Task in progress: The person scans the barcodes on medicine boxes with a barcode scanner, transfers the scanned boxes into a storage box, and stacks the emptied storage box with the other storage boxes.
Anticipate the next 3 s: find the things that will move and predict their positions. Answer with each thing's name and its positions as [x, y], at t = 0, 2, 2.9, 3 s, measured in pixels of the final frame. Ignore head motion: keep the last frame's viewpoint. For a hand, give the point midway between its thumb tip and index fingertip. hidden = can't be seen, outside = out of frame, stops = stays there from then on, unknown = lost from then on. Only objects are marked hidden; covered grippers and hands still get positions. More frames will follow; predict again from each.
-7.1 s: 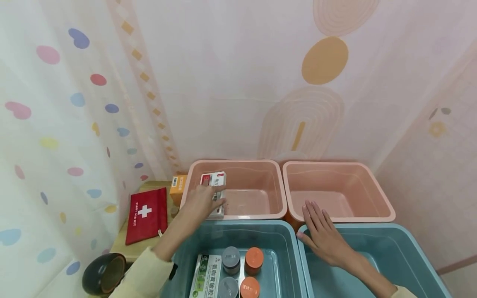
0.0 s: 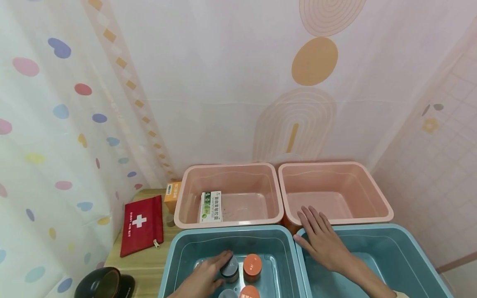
gray-capped pill bottle: [230, 268] [141, 281] [154, 214] hidden
left hand: [220, 267] [136, 274] [149, 203] unknown

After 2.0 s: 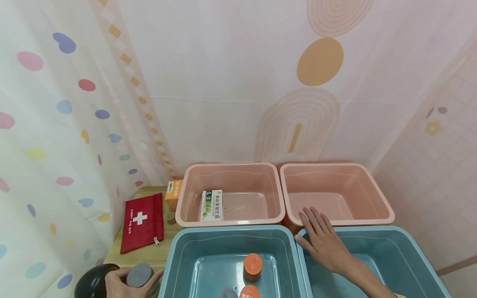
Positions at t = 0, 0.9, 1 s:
gray-capped pill bottle: [141, 278] [156, 211] hidden
left hand: [136, 272] [151, 201] unknown

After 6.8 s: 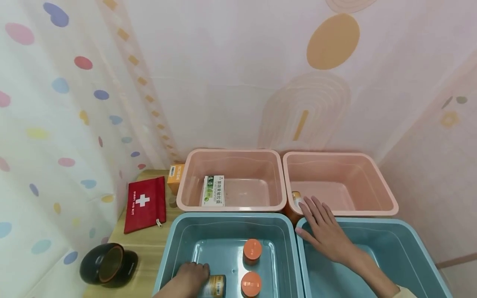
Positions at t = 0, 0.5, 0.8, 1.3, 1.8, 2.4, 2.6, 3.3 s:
gray-capped pill bottle: [220, 271] [216, 272] [214, 260] [143, 247] [134, 251] [145, 249] [144, 248] [193, 166]

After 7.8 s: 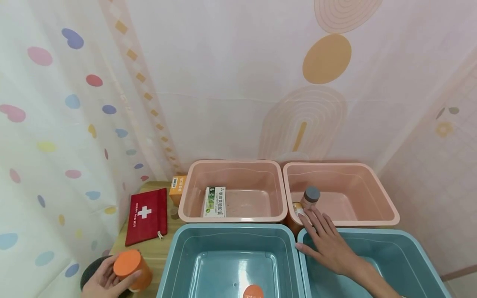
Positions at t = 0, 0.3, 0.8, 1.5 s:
orange pill bottle: [133, 270] [144, 266] [141, 269] [139, 223]
left hand: [127, 256] [138, 257] [134, 259] [131, 218]

